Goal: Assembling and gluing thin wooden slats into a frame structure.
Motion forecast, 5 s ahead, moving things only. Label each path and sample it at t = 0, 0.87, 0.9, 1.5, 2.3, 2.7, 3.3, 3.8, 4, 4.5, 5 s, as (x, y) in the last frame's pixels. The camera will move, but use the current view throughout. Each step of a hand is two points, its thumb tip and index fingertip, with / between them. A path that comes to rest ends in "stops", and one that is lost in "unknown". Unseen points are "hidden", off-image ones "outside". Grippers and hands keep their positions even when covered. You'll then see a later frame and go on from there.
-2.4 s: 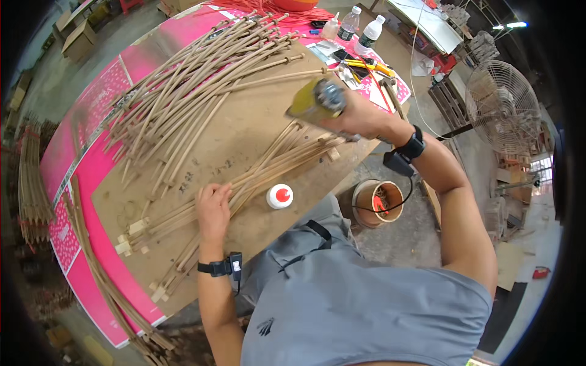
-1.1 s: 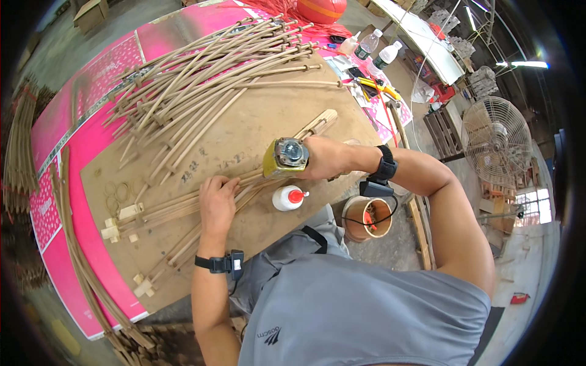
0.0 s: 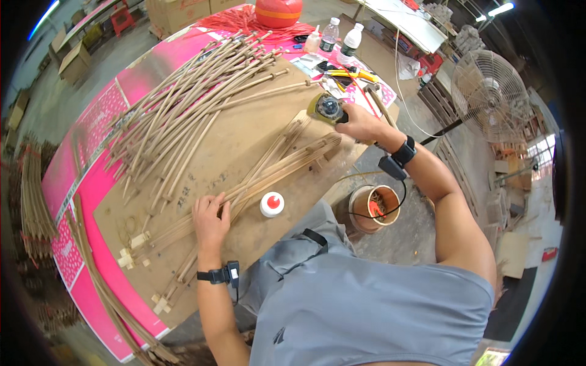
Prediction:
yellow pneumatic nail gun: (335, 112) (341, 113) (341, 113) (349, 118) stops
crossed wooden slat frame with rods attached: (240, 194) (224, 152) (221, 150) (206, 189) (167, 217) (169, 244) (181, 274) (224, 255) (224, 265) (203, 289) (191, 314)
left hand: (229, 206)/(224, 196) (223, 180)/(204, 154) (220, 178)/(201, 151) (191, 217)/(170, 181) (172, 242)/(145, 222) (181, 265)/(152, 244) (209, 299)/(186, 281) (237, 284)/(214, 277) (236, 284)/(214, 274) (181, 274)/(176, 257) (174, 313)/(165, 299)
right hand: (336, 129)/(336, 119) (341, 130)/(345, 110) (341, 131)/(345, 111) (281, 219)/(272, 183) (284, 190)/(284, 166) (285, 193)/(292, 157) (298, 194)/(314, 156) (233, 250)/(226, 249) (222, 251)/(220, 249) (211, 293)/(197, 277) (149, 213)/(145, 204)

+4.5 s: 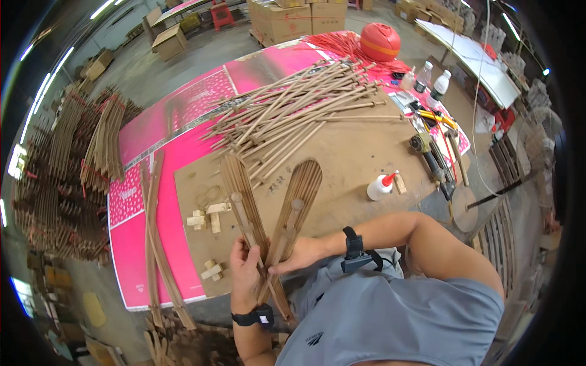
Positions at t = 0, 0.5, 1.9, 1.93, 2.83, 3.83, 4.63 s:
crossed wooden slat frame with rods attached: (266, 267) (242, 287) (280, 282) (281, 282) (300, 271) (306, 268) (300, 271)
yellow rubber band: hidden hidden (283, 256) (285, 255) (309, 238) (321, 224) (338, 219)
left hand: (254, 247)/(253, 231) (227, 281)/(222, 267) (265, 279)/(263, 257) (267, 279)/(265, 257) (293, 264)/(291, 246) (300, 260)/(300, 244) (286, 265)/(285, 250)
right hand: (272, 273)/(264, 256) (234, 190)/(232, 181) (291, 257)/(286, 257) (295, 259)/(289, 259) (305, 235)/(290, 234) (339, 248)/(302, 220) (361, 214)/(362, 215)

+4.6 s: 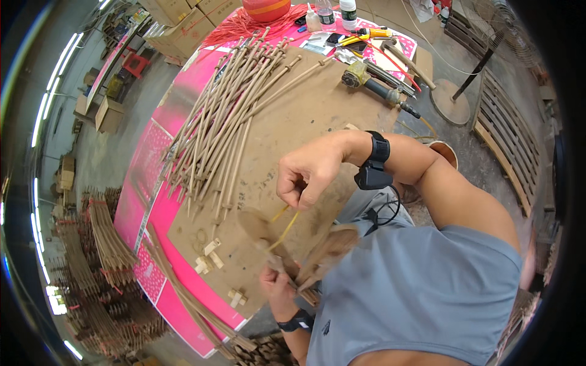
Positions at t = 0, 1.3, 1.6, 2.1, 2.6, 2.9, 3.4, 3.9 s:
crossed wooden slat frame with rods attached: (295, 272) (297, 228) (287, 234) (279, 261) (289, 266) (293, 264) (288, 255) (275, 197)
yellow rubber band: (284, 227) (273, 204) (243, 212) (243, 180) (268, 160) (278, 157) (266, 130) (238, 71)
left hand: (277, 274)/(273, 260) (298, 235)/(283, 229) (287, 237)/(275, 231) (272, 246)/(261, 231) (276, 251)/(272, 238) (279, 246)/(280, 240) (267, 253)/(263, 254) (321, 292)/(292, 299)
right hand: (304, 210)/(309, 208) (253, 184)/(251, 176) (255, 198)/(252, 191) (324, 250)/(316, 239) (310, 268)/(300, 264) (311, 268)/(299, 262) (306, 255)/(290, 248) (284, 179)/(272, 176)

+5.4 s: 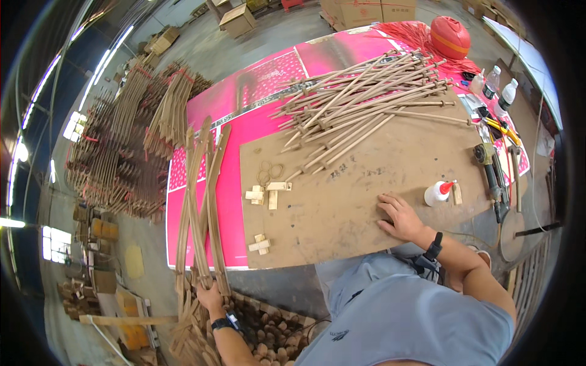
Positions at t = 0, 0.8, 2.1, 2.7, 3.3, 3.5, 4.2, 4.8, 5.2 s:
white glue bottle with red nozzle: (437, 193) (437, 193) (437, 193) (437, 193) (437, 193) (437, 193) (432, 183) (434, 180) (427, 185)
crossed pair of plain wooden slats: hidden hidden hidden hidden hidden hidden hidden outside (187, 364)
left hand: (212, 282)/(202, 281) (222, 280)/(212, 281) (323, 275)/(320, 273) (332, 255)/(328, 254) (324, 298)/(322, 302) (315, 297)/(316, 302) outside outside (200, 361)/(191, 354)
right hand: (381, 223)/(382, 206) (382, 222)/(383, 206) (411, 266)/(411, 262) (418, 240)/(420, 238) (443, 244)/(454, 224) (439, 226)/(456, 196) (425, 184)/(432, 172) (428, 182)/(436, 171) (420, 189)/(428, 171)

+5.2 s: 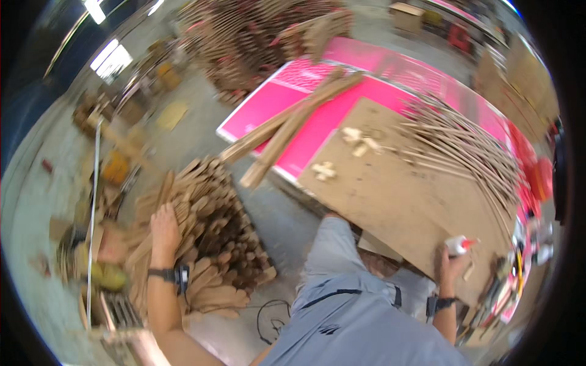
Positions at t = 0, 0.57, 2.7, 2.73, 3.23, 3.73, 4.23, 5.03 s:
white glue bottle with red nozzle: (457, 245) (443, 264) (445, 272) (445, 271) (444, 269) (443, 269) (444, 270) (443, 263)
crossed pair of plain wooden slats: (157, 215) (354, 157) (423, 235) (421, 233) (415, 225) (419, 221) (417, 217) (421, 225)
left hand: (172, 222)/(171, 210) (422, 179)/(426, 172) (407, 239)/(421, 212) (409, 240)/(424, 213) (411, 239)/(422, 209) (412, 233)/(424, 205) (410, 229)/(420, 200) (421, 196)/(424, 182)
right hand: (446, 248)/(461, 242) (426, 267)/(443, 259) (423, 270)/(439, 265) (424, 271)/(440, 266) (425, 273)/(441, 267) (425, 273)/(440, 268) (426, 273)/(441, 268) (422, 264)/(439, 259)

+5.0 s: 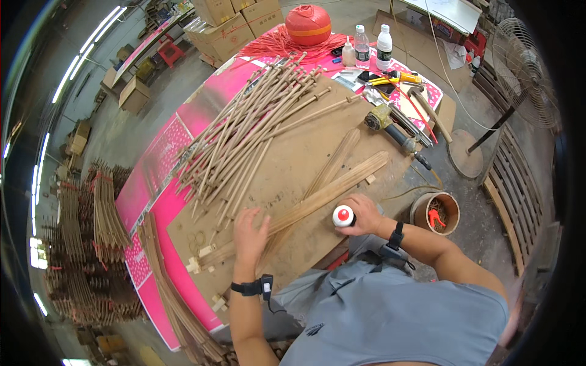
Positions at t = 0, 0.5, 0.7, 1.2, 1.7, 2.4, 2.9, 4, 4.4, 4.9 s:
white glue bottle with red nozzle: (343, 216) (341, 223) (341, 224) (338, 220) (337, 219) (344, 215) (345, 214) (340, 216) (340, 216) (344, 201)
thin wooden rod with knob end: hidden hidden hidden (242, 130) (257, 161) (309, 211) (298, 215) (293, 213) stops
left hand: (267, 219)/(255, 208) (222, 175)/(216, 170) (218, 169)/(215, 164) (213, 178)/(217, 180) (218, 237)/(215, 232) (285, 245)/(277, 238) (286, 236)/(281, 231) (277, 238)/(273, 234) stops
right hand: (340, 228)/(342, 207) (339, 234)/(341, 212) (338, 235)/(339, 213) (336, 233)/(339, 211) (335, 231)/(338, 209) (339, 227)/(342, 206) (340, 225)/(343, 205) (356, 234)/(356, 210) (354, 204)/(340, 237) (350, 192)/(338, 197)

